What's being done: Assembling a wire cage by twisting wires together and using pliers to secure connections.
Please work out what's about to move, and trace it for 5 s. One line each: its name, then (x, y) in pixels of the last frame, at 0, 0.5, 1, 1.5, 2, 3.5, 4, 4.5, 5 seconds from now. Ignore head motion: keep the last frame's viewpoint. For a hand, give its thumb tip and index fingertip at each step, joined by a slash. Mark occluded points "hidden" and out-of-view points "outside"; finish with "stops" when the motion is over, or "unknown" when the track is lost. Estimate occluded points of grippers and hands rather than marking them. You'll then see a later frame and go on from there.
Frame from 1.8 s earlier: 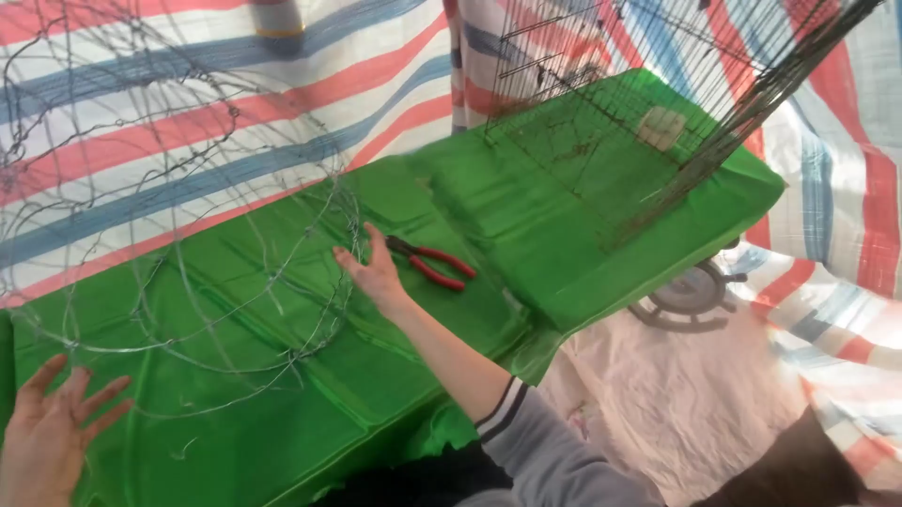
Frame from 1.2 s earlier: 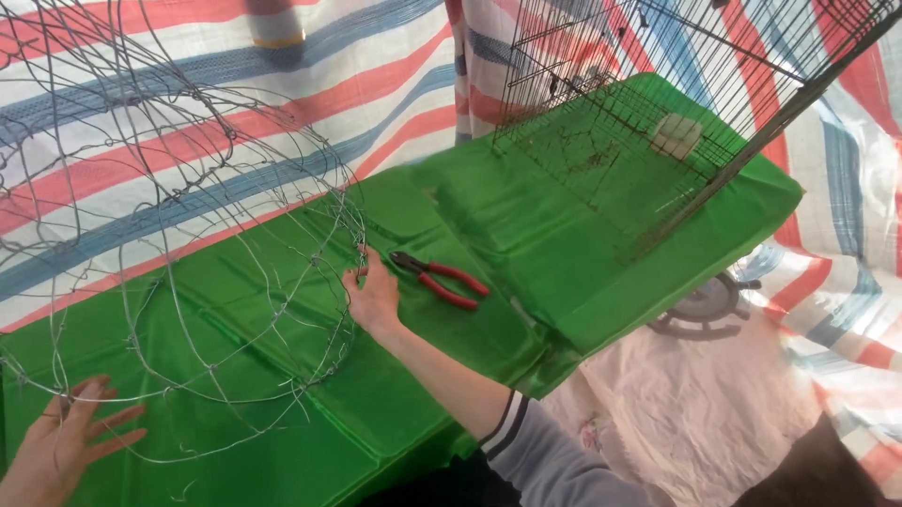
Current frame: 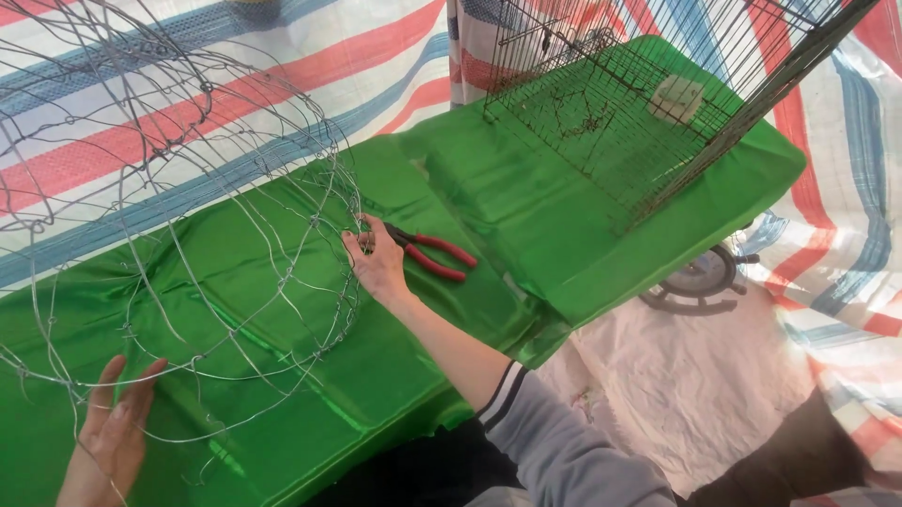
unfinished silver wire cage: (169, 232) (172, 229) (163, 224) (154, 214) (162, 224) (157, 214) stops
red-handled pliers: (428, 251) (428, 251) (428, 251) (428, 251) (428, 251) (424, 246) (428, 240) (437, 239) (530, 208)
left hand: (125, 405)/(127, 358) (128, 405)/(128, 357) (126, 403)/(130, 357) (100, 411)/(149, 371) (124, 410)/(128, 358) unknown
right hand: (343, 234)/(356, 216) (343, 233)/(356, 217) (344, 235)/(356, 218) (341, 234)/(353, 218) (343, 235)/(353, 219) (407, 258)/(415, 235) (411, 247)/(420, 231) (421, 240)/(425, 225) (512, 213)/(512, 203)

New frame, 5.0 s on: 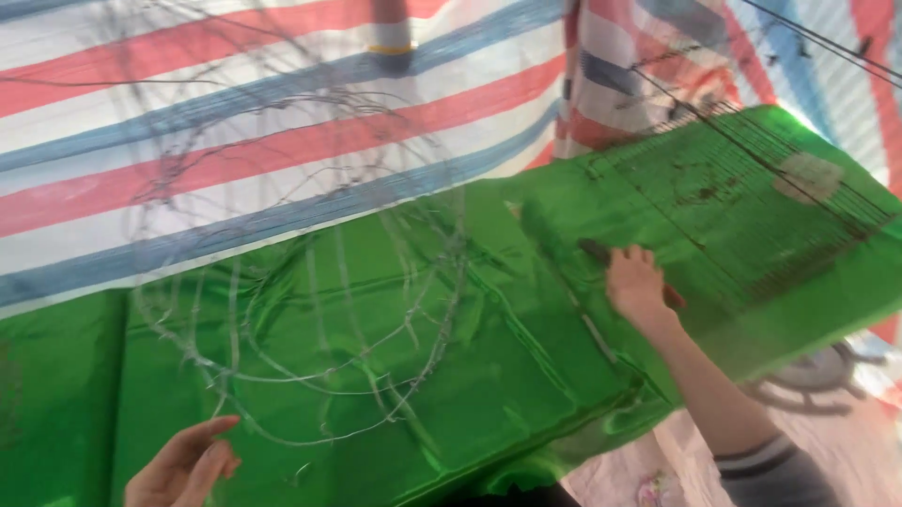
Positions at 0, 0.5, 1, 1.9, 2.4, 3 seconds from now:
unfinished silver wire cage: (303, 239) (303, 239) (303, 239) (303, 239) (316, 222) (309, 211)
left hand: (227, 464)/(237, 429) (192, 447)/(220, 416) (173, 400)/(173, 385) (48, 293)/(74, 276) (108, 231)/(164, 234) (28, 227)/(106, 224)
right hand: (616, 277)/(615, 266) (481, 279)/(472, 266) (478, 290)/(471, 279) (484, 160)/(477, 155) (458, 149)/(433, 167) (489, 122)/(443, 145)

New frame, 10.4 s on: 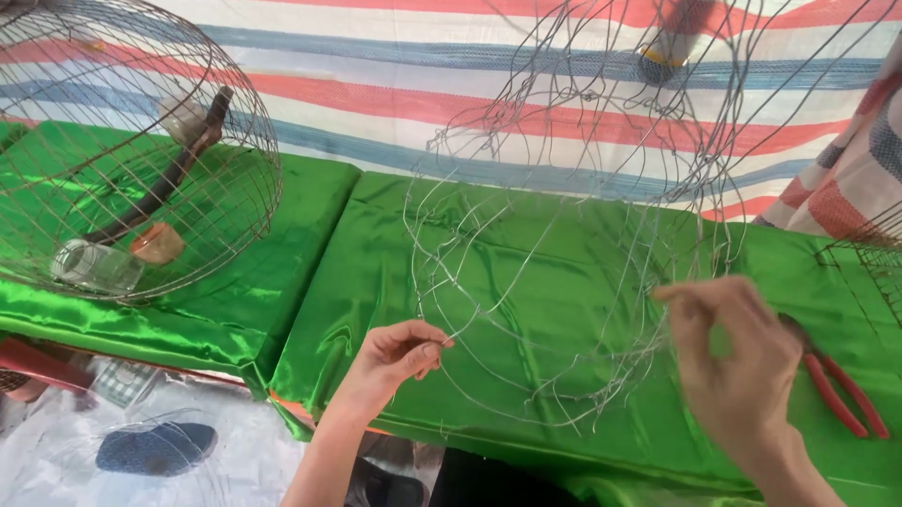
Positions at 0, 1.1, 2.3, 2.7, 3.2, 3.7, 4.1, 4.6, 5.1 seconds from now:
unfinished silver wire cage: (564, 225) (587, 204) (587, 172) (570, 168) (568, 170) (562, 177) (562, 177) (562, 177) (556, 195)
left hand: (435, 350)/(445, 343) (456, 192)/(461, 134) (479, 90)/(475, 110) (473, 111)/(475, 109) (467, 143)/(472, 121) (449, 221)/(454, 207) (491, 340)/(501, 324) (529, 359)/(544, 346) (531, 377)/(544, 369)
right hand: (681, 304)/(668, 300) (738, 166)/(722, 144) (749, 96)/(727, 104) (711, 109)/(693, 119) (695, 134)/(683, 134) (768, 164)/(753, 158) (639, 286)/(623, 277) (601, 314)/(588, 310) (618, 339)/(623, 306)

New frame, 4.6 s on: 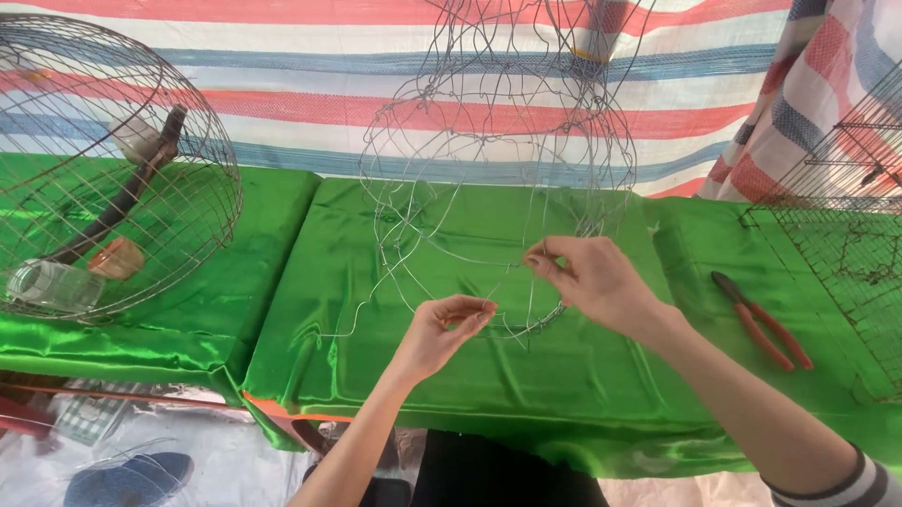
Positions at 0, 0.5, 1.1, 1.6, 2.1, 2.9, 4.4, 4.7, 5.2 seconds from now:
left hand: (485, 320)/(497, 307) (489, 339)/(501, 331) (496, 336)/(508, 341) (495, 335)/(503, 330) (497, 334)/(503, 329) (487, 330)/(495, 320) (506, 336)/(515, 328) (507, 334)/(518, 318) (512, 311)/(518, 298)
right hand: (541, 268)/(531, 269) (558, 290)/(560, 261) (528, 340)/(514, 330) (521, 335)/(514, 333) (517, 332)/(521, 328) (516, 328)/(522, 324) (512, 329)/(514, 322) (515, 327)/(514, 326) (518, 305)/(518, 299)

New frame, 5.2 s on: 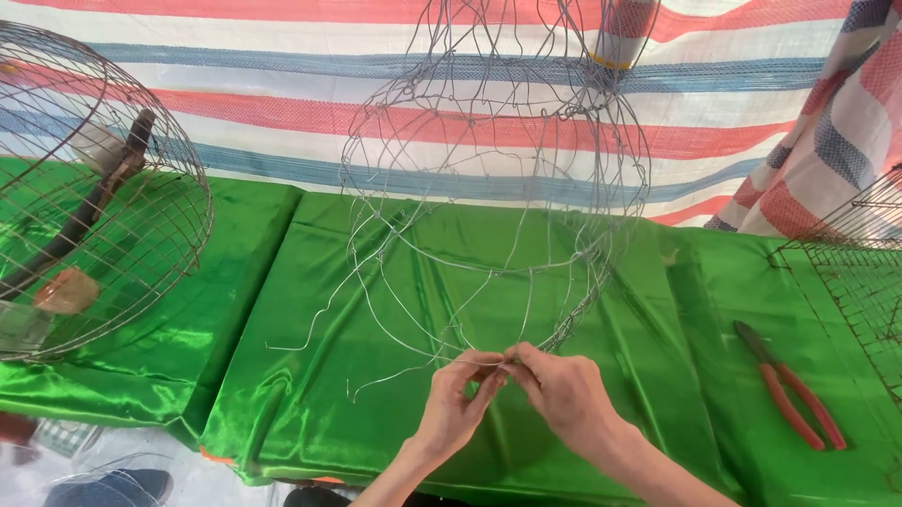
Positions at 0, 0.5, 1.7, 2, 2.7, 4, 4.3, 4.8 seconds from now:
unfinished silver wire cage: (496, 176) (501, 197) (506, 153) (501, 147) (495, 157) stops
left hand: (501, 379)/(509, 364) (429, 402)/(434, 350) (450, 5)/(448, 24) (449, 30)/(444, 36) (463, 391)/(483, 380) (493, 339)/(497, 324) stops
right hand: (508, 372)/(509, 363) (508, 405)/(506, 388) (499, 361)/(499, 348) (498, 335)/(499, 327) (496, 333)/(499, 329) (498, 333)/(506, 325) (505, 345)/(505, 319) (552, 346)/(550, 332)

